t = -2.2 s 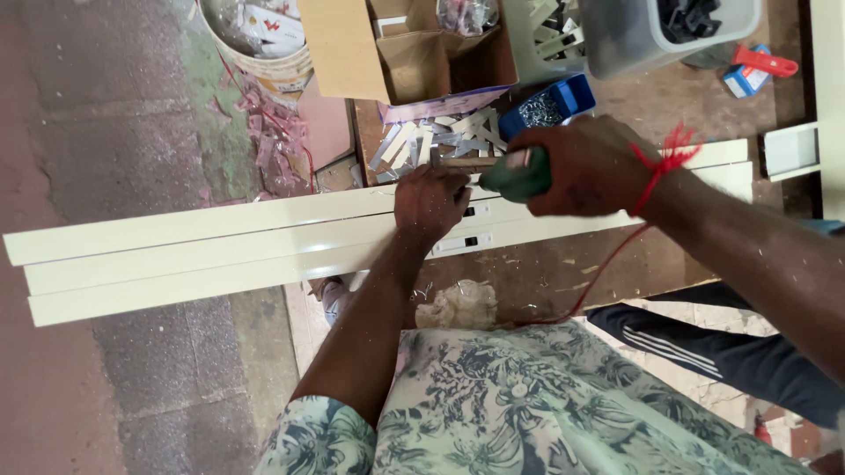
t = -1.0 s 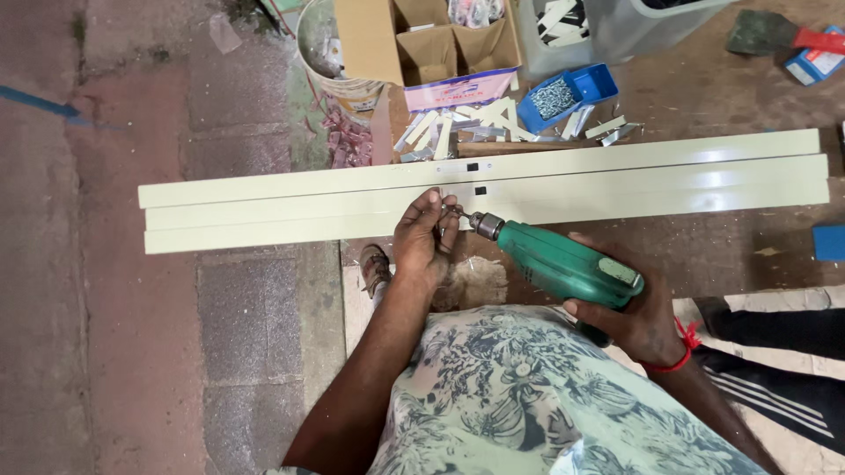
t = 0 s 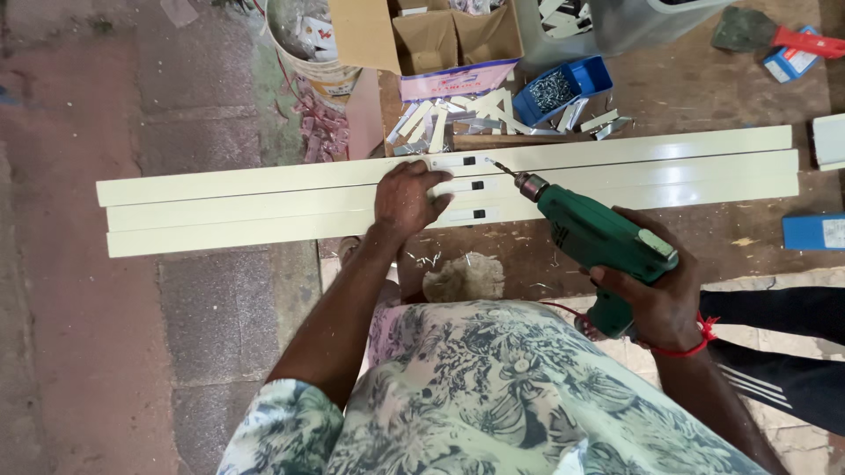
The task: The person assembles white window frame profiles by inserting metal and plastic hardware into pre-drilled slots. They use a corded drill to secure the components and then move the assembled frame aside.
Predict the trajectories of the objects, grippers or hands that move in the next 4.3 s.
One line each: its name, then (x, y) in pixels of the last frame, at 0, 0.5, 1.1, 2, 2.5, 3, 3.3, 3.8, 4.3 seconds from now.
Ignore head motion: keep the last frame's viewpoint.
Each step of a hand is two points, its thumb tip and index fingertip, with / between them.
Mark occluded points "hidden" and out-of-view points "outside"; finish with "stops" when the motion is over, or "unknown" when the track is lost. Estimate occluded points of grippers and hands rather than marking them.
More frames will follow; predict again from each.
green corded drill: (601, 240) (559, 226) (520, 207) (475, 173) (522, 169) (587, 252) (569, 252) (560, 253) (603, 232)
left hand: (449, 197)/(446, 176) (448, 195)/(445, 184) (450, 199)/(448, 186) (452, 199)/(449, 192) (448, 194)/(445, 184) (431, 183)/(435, 173) (437, 178)/(444, 172) (439, 174)/(444, 170) (476, 188)/(463, 171)
right hand: (596, 271)/(616, 213) (561, 262)/(570, 203) (531, 241)/(527, 181) (494, 201)/(473, 152) (542, 207)/(527, 138) (587, 285)/(603, 226) (568, 288)/(581, 228) (560, 292)/(575, 228) (593, 267)/(621, 210)

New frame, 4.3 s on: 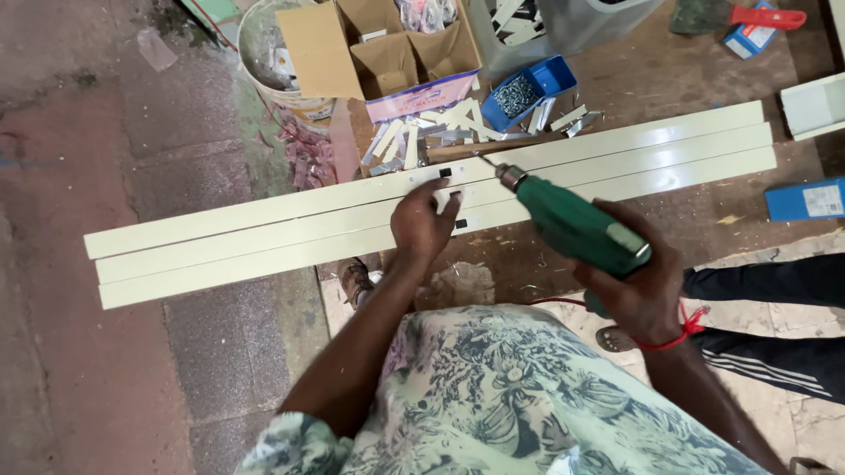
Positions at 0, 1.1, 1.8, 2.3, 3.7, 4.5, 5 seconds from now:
green corded drill: (581, 230) (543, 208) (537, 202) (506, 178) (583, 280) (558, 282) (564, 285)
left hand: (457, 197)/(443, 182) (469, 204)/(465, 195) (471, 202)/(464, 196) (471, 204)/(466, 196) (380, 243)/(381, 231) (414, 230)/(425, 225) (414, 231)/(426, 228)
right hand: (576, 265)/(595, 206) (552, 240)/(554, 183) (547, 234)/(549, 174) (527, 204)/(504, 152) (585, 311)/(591, 253) (566, 322)/(568, 255) (566, 325)/(569, 257)

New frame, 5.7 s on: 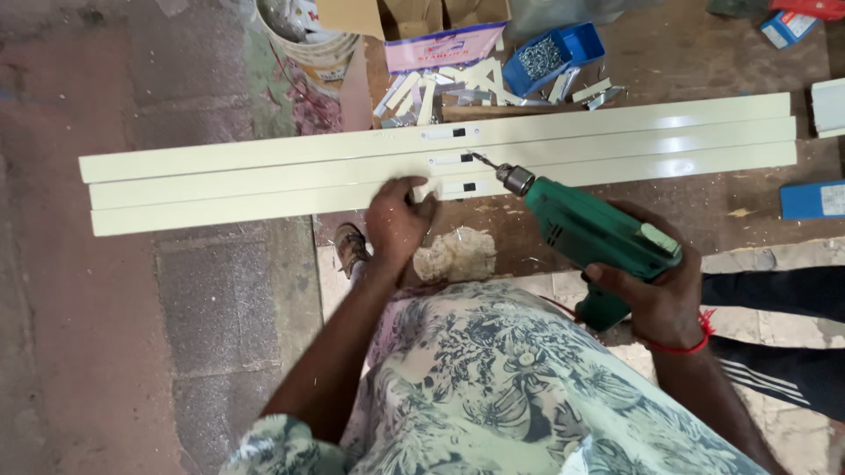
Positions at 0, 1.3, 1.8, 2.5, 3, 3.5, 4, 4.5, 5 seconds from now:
green corded drill: (601, 237) (522, 214) (504, 201) (474, 188) (471, 179) (590, 234) (561, 242) (550, 249) (569, 248)
left hand: (435, 195)/(426, 181) (443, 202)/(442, 189) (442, 203)/(440, 190) (443, 206)/(444, 193) (440, 201)/(439, 188) (400, 189)/(401, 168) (409, 198)/(415, 191) (414, 194)/(422, 196) (434, 189)/(442, 194)
right hand: (590, 272)/(612, 208) (536, 249)/(532, 188) (518, 230)/(507, 175) (496, 210)/(463, 170) (498, 203)/(464, 160) (587, 266)/(598, 207) (562, 279)/(573, 216) (553, 286)/(559, 223) (569, 288)/(580, 225)

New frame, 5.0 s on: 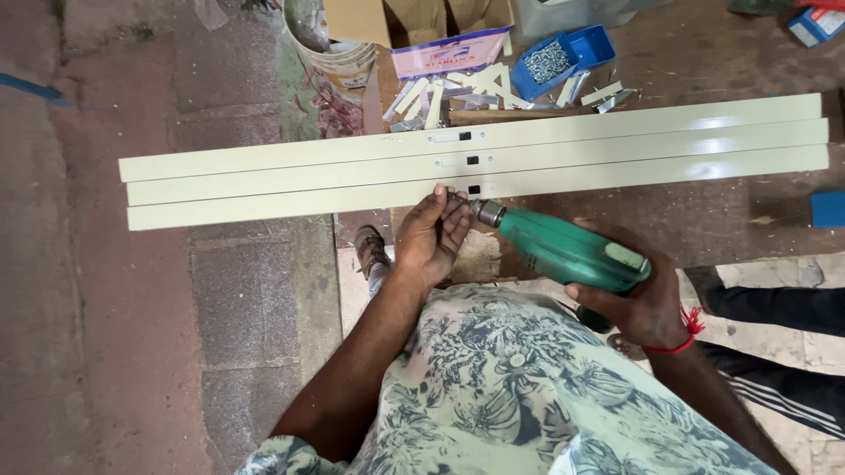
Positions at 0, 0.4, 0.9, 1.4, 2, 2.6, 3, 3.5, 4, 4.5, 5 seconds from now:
green corded drill: (570, 251) (621, 216) (576, 210) (565, 205) (536, 187) (534, 182) (583, 187) (427, 224) (281, 325) (318, 258) hidden
left hand: (441, 190)/(449, 196) (480, 194)/(479, 185) (486, 197)/(484, 186) (488, 196)/(485, 185) (490, 198)/(487, 189) (488, 198)/(485, 188) (484, 196)/(483, 185) (431, 254)/(446, 207) (258, 320)/(296, 312) (318, 248)/(321, 258) (330, 204)/(336, 206)
right hand: (569, 290)/(582, 227) (615, 250)/(634, 186) (587, 244)/(588, 183) (572, 236)/(572, 177) (554, 208)/(529, 162) (553, 204)/(532, 160) (590, 226)/(584, 156) (477, 305)/(458, 218) (495, 232)/(479, 214) (495, 297)/(495, 275) (500, 284)/(502, 268)

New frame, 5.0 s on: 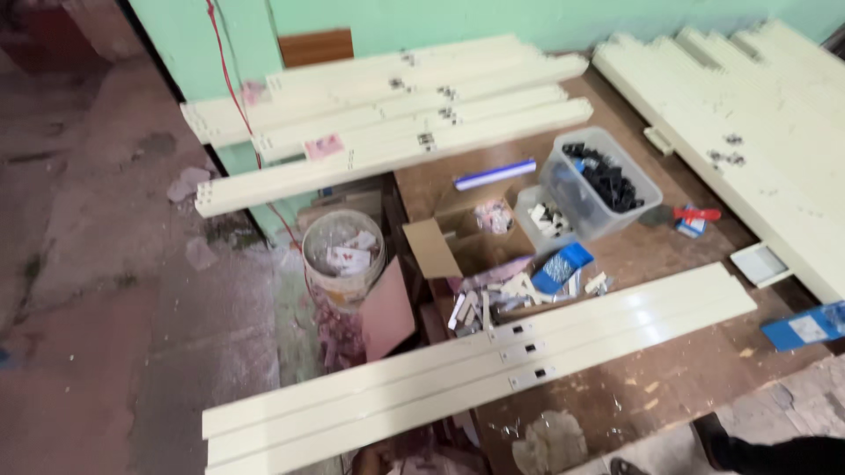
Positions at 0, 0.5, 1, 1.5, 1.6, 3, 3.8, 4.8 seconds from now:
white window frame profile: (499, 336) (499, 336) (499, 336) (499, 336) (499, 336) (503, 373) (507, 383) (493, 392)
white window frame profile: (511, 355) (511, 355) (511, 355) (511, 355) (511, 355) (511, 385) (513, 394) (497, 404)
white window frame profile: (520, 379) (520, 379) (520, 379) (520, 379) (520, 379) (521, 413) (524, 420) (527, 409)
left hand: (374, 417)/(381, 418) (354, 325)/(359, 323) (351, 332)/(354, 328) (388, 457)/(391, 440) (380, 450)/(388, 427) (356, 445)/(364, 426) (347, 448)/(356, 429) (249, 458)/(251, 444)
right hand: (573, 465)/(566, 446) (527, 440)/(520, 425) (551, 387)/(545, 375) (609, 446)/(596, 422) (592, 408)/(579, 385) (526, 373)/(516, 354) (539, 408)/(521, 370) (545, 418)/(527, 364)

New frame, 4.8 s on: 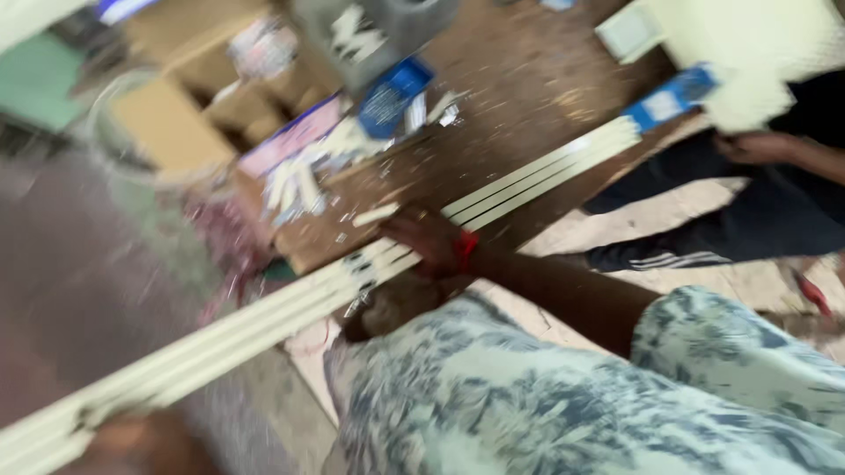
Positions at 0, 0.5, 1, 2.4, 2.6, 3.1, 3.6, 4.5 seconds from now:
white window frame profile: (357, 260) hidden hidden (420, 134) (416, 137) (414, 189) (415, 226) (408, 230)
white window frame profile: (362, 272) hidden hidden (433, 152) (431, 154) (430, 201) (425, 238) (415, 242)
white window frame profile: (368, 284) hidden hidden (485, 193) (496, 197) (507, 216) (438, 248) (427, 253)
clear plastic tub of black parts: outside outside outside (435, 343) (387, 304) hidden hidden hidden
clear plastic tub of white parts: (354, 37) (354, 37) (354, 37) (354, 37) (354, 37) (354, 37) (354, 37) (574, 256)
right hand: (404, 276)/(378, 226) (428, 217)/(421, 162) outside/(420, 6) (437, 381)/(469, 356) (395, 335)/(422, 306) (363, 281)/(374, 264) (468, 116)/(473, 101) (619, 278)/(617, 236)

